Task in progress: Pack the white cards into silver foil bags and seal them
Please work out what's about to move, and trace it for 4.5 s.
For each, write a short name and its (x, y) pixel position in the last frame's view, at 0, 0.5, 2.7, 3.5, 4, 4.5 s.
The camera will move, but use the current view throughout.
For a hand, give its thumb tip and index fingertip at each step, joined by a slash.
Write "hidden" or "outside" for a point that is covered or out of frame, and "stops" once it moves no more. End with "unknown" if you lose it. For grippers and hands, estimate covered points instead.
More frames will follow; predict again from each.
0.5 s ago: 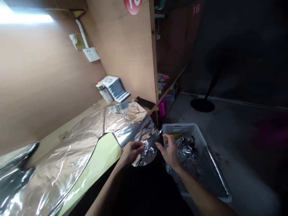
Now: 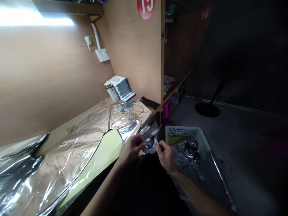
silver foil balloon: (117, 120) (130, 128) (69, 158) (47, 181) (13, 186) (87, 147)
left hand: (147, 142)/(144, 143) (120, 115)/(122, 108) (90, 132)/(83, 128) (41, 205)/(44, 195) outside (94, 165)/(97, 157)
right hand: (156, 144)/(158, 151) (156, 151)/(158, 157) (107, 116)/(111, 115) unknown

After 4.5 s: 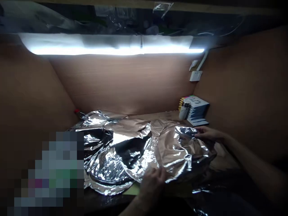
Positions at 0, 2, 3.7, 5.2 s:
silver foil balloon: (160, 153) (175, 165) (192, 159) (196, 166)
left hand: (161, 177)/(164, 171) (156, 168)/(162, 153) (179, 148)/(176, 146) (184, 169)/(184, 168)
right hand: (193, 137)/(191, 136) (181, 143)/(182, 134) (219, 188)/(215, 190) (212, 178)/(211, 176)

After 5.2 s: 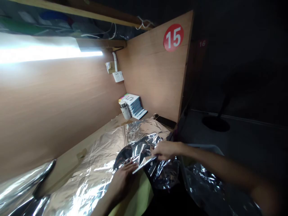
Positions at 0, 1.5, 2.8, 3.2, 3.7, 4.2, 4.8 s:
silver foil balloon: (146, 159) (100, 213) outside outside outside outside outside
left hand: (138, 173)/(139, 170) (81, 215)/(88, 208) unknown
right hand: (158, 159)/(157, 158) (101, 191)/(103, 189) outside outside outside outside outside

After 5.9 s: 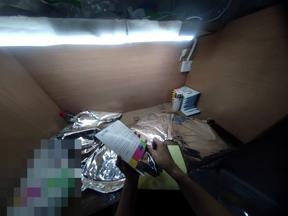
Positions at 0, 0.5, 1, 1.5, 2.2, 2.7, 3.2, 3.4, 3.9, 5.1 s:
silver foil balloon: (148, 163) (142, 158) hidden hidden hidden hidden hidden hidden hidden hidden
white card sleeve with rainbow stripe: (122, 145) (128, 146) (141, 152) (144, 162) (143, 163) (139, 165) (137, 163) (137, 163) (136, 163) (161, 142)
left hand: (117, 153)/(125, 135) (117, 147)/(130, 134) unknown
right hand: (146, 145)/(153, 149) (151, 170)/(143, 163) (132, 190)/(143, 172) (146, 215)/(144, 195) (156, 172)/(155, 174) (155, 187)/(150, 172) (153, 181)/(153, 177) (149, 173)/(153, 175) (149, 167)/(151, 167) (171, 142)/(173, 139)

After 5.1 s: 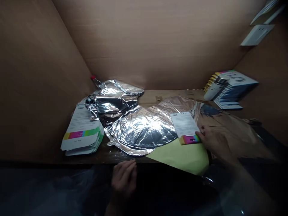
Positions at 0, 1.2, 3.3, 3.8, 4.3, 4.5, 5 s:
white card sleeve with rainbow stripe: (186, 128) (187, 127) hidden (238, 73) stops
silver foil balloon: (169, 117) (169, 117) (169, 117) (169, 117) (200, 114) (216, 118) (246, 122)
left hand: (135, 168)/(140, 166) (151, 166)/(157, 159) unknown
right hand: (198, 131)/(200, 129) (170, 149)/(167, 148) unknown

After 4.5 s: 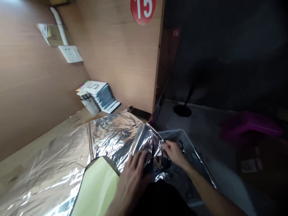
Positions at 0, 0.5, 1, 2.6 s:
silver foil balloon: (94, 143) (97, 142) (130, 149) (52, 178)
left hand: (149, 172)/(146, 152) (164, 182)/(155, 158) (119, 132)/(116, 133) (40, 154)/(50, 151)
right hand: (162, 144)/(166, 151) (157, 132)/(159, 143) (161, 140)/(164, 150) (61, 155)/(59, 146)

